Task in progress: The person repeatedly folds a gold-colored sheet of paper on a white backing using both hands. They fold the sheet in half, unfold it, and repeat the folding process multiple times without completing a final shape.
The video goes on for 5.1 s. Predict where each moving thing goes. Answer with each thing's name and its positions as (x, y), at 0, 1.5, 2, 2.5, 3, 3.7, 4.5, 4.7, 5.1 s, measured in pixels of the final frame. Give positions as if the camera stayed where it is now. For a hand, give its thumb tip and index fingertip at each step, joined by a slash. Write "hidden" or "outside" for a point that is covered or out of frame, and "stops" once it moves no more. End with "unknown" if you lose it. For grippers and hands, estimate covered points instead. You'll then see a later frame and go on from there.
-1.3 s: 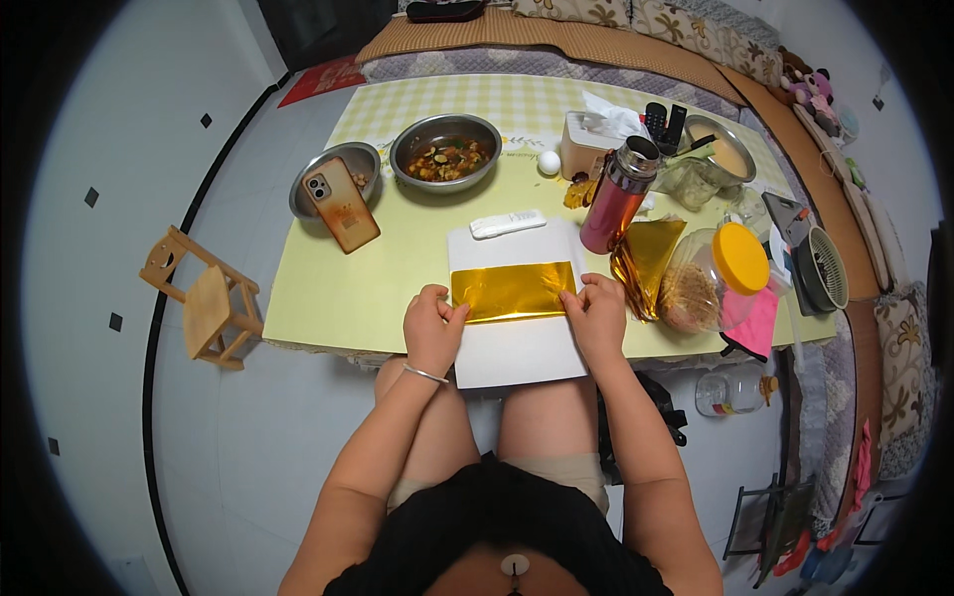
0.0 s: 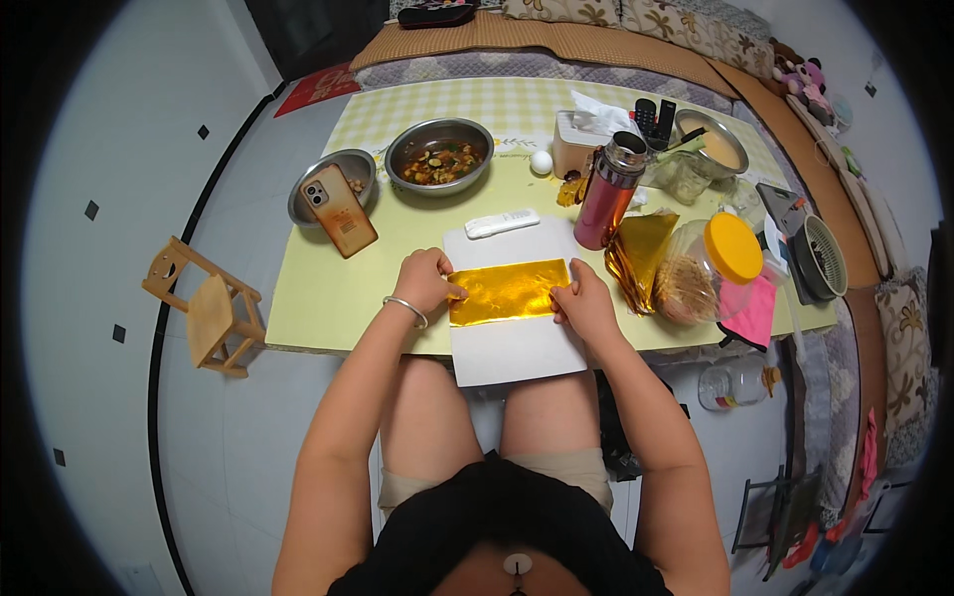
gold foil paper sheet with white back: (508, 292) (516, 312) (513, 313) (518, 313) (518, 315) (521, 311) (540, 310) (559, 315) (521, 320)
left hand: (456, 296)/(443, 272) (458, 319)/(445, 323) (466, 330)/(449, 330) (471, 319)/(482, 292) (472, 343)/(499, 319) (491, 321)/(489, 319) (483, 314)/(502, 303) (521, 390)/(521, 356) (470, 357)/(467, 353)
right hand: (556, 290)/(571, 263) (565, 300)/(575, 310) (564, 302)/(577, 310) (565, 303)/(578, 307) (531, 350)/(540, 297) (551, 315)/(547, 296) (563, 353)/(554, 341) (538, 361)/(539, 356) (558, 363)/(557, 353)

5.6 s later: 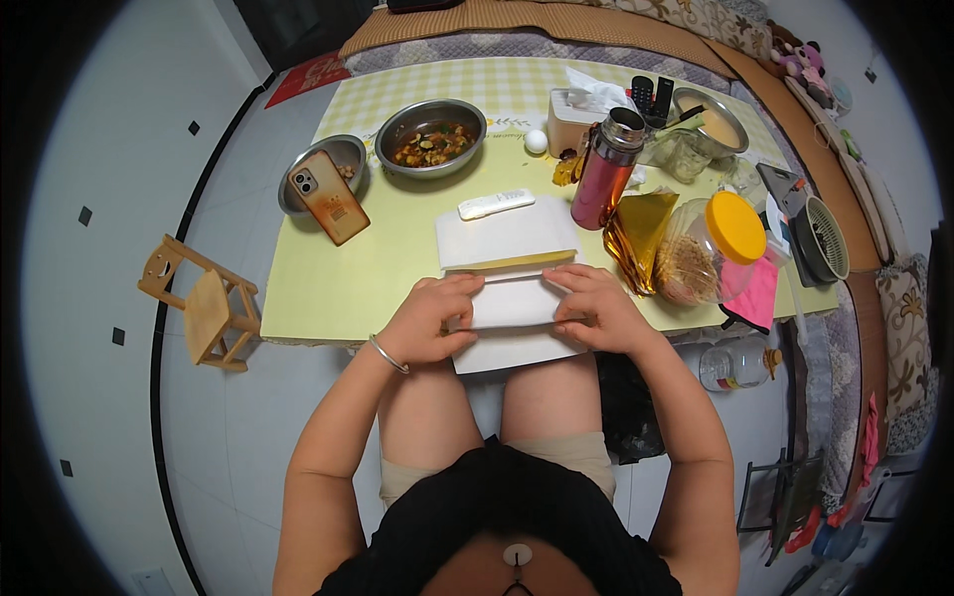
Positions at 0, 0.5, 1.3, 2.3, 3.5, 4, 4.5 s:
gold foil paper sheet with white back: (513, 295) (515, 276) (518, 275) (519, 269) (517, 269) (519, 289) (514, 282)
left hand: (468, 335)/(465, 318) (480, 316)/(478, 307) (477, 273)/(468, 264) (529, 331)/(529, 276) (528, 341)/(530, 281) (484, 315)/(487, 266) (523, 329)/(517, 316)
right hand: (561, 330)/(563, 317) (552, 311)/(555, 302) (556, 274)/(573, 274) (564, 269)/(578, 277) (513, 325)/(527, 266) (534, 349)/(549, 308) (553, 326)/(553, 311)

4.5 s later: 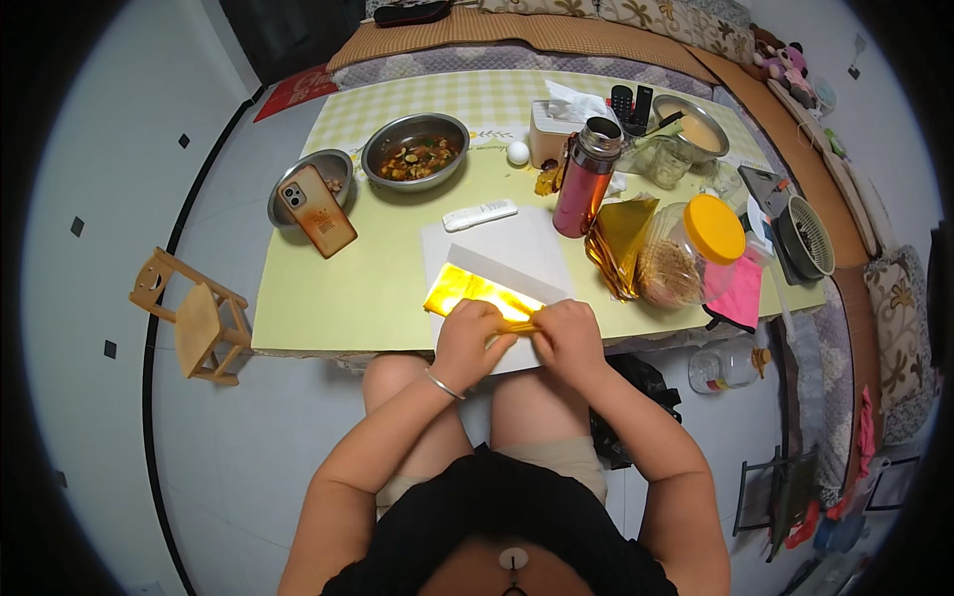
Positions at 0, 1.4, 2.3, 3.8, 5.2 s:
gold foil paper sheet with white back: (498, 292) (481, 305) (485, 322) (482, 324) (495, 324)
left hand: (508, 338)/(501, 325) (432, 323)/(447, 308) (465, 321)/(465, 282) (471, 335)/(464, 325) (475, 355)/(459, 315)
right hand: (537, 334)/(537, 319) (503, 381)/(489, 331) (487, 337)/(484, 313) (494, 338)/(486, 312) (523, 330)/(524, 290)

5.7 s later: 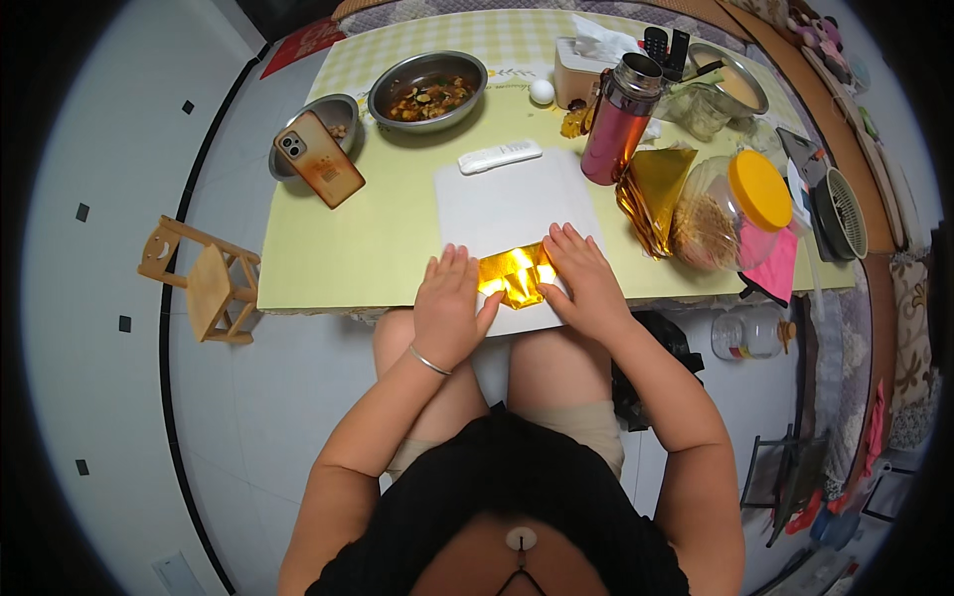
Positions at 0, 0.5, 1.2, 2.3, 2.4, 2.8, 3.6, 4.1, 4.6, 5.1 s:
gold foil paper sheet with white back: (513, 276) (525, 275) (512, 297) (507, 278) (513, 281) (608, 209) (659, 176) stops
gold foil paper sheet with white back: hidden hidden (522, 235) (522, 235) (522, 235) (522, 235) (522, 235) (516, 244) (510, 232) (506, 224)
left hand: (488, 288)/(479, 255) (514, 299)/(519, 258) (471, 303)/(471, 277) (448, 289)/(449, 286) (456, 290)/(454, 290) (554, 240)/(550, 242) (514, 303)/(505, 272) (473, 339)/(466, 299) (450, 267)/(445, 259) (448, 249)/(438, 259)
right hand: (543, 284)/(549, 237) (530, 298)/(550, 235) (558, 292)/(557, 266) (566, 283)/(561, 285) (572, 283)/(567, 283) (697, 265)/(675, 249) (573, 324)/(567, 293) (576, 302)/(575, 296) (568, 260)/(572, 256) (569, 232)/(581, 243)

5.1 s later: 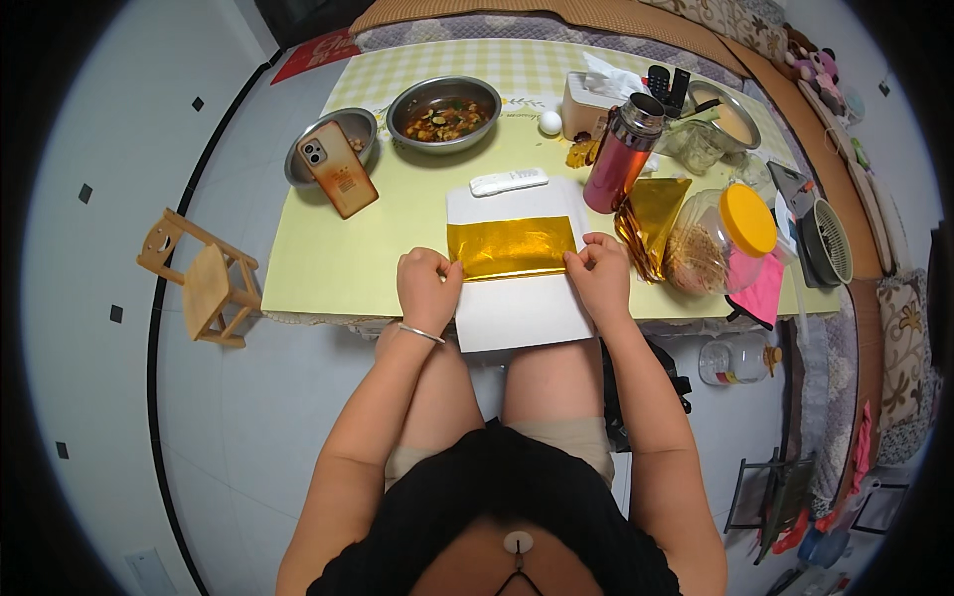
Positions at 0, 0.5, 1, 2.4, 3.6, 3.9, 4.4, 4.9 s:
gold foil paper sheet with white back: (513, 246) (518, 244) (518, 248) (513, 267) (513, 295) (519, 298) (514, 301) (509, 305)
left hand: (456, 267)/(445, 275) (481, 281)/(501, 256) (462, 309)/(441, 250) (455, 268)/(453, 271) (456, 286)/(445, 280) (485, 296)/(504, 279) (482, 303)/(507, 288) (516, 360)/(503, 284)
right hand: (570, 257)/(581, 268) (555, 262)/(566, 233) (557, 299)/(581, 251) (569, 259)/(574, 271) (568, 310)/(581, 313) (568, 310)/(580, 314) (531, 325)/(531, 281) (515, 346)/(520, 297)

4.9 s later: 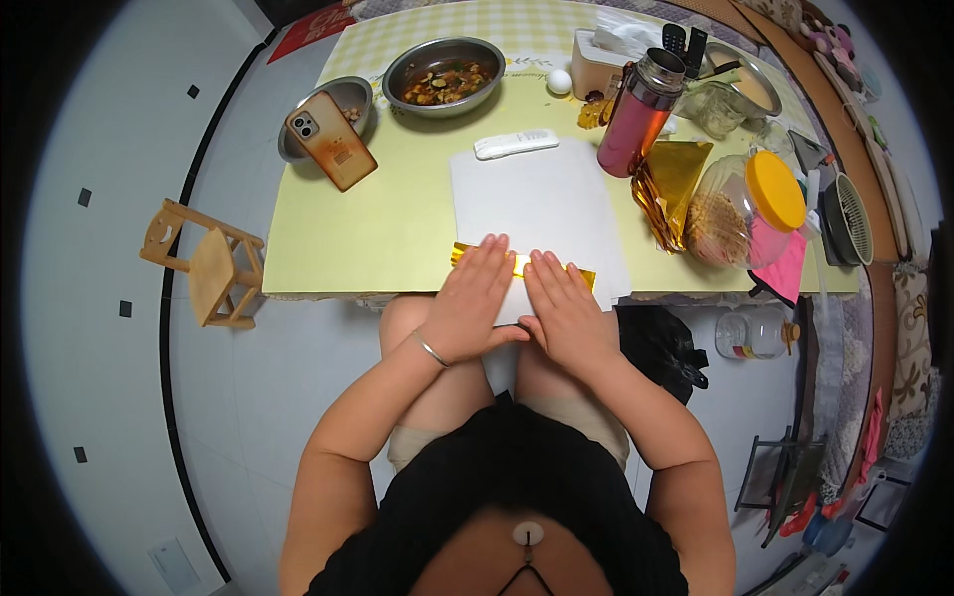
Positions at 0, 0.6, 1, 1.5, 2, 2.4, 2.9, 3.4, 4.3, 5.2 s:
gold foil paper sheet with white back: (519, 276) (517, 269) (516, 267) (543, 280) (556, 247) (535, 255) (534, 251) (534, 249) (535, 257) (524, 239)
left hand: (527, 335)/(512, 254) (514, 318)/(471, 241) (500, 294)/(468, 243) (480, 268)/(501, 264) (520, 322)/(517, 294) (496, 297)/(492, 291) (523, 288)/(510, 239) (547, 329)/(534, 258) (506, 341)/(501, 265) (545, 272)/(530, 277)
right hand: (526, 319)/(530, 268) (573, 300)/(568, 269) (572, 288)/(567, 265) (604, 288)/(608, 245) (562, 304)/(567, 295) (576, 289)/(580, 281) (561, 240)/(575, 238) (573, 233)/(585, 228) (573, 293)/(578, 249) (570, 257)/(577, 248)

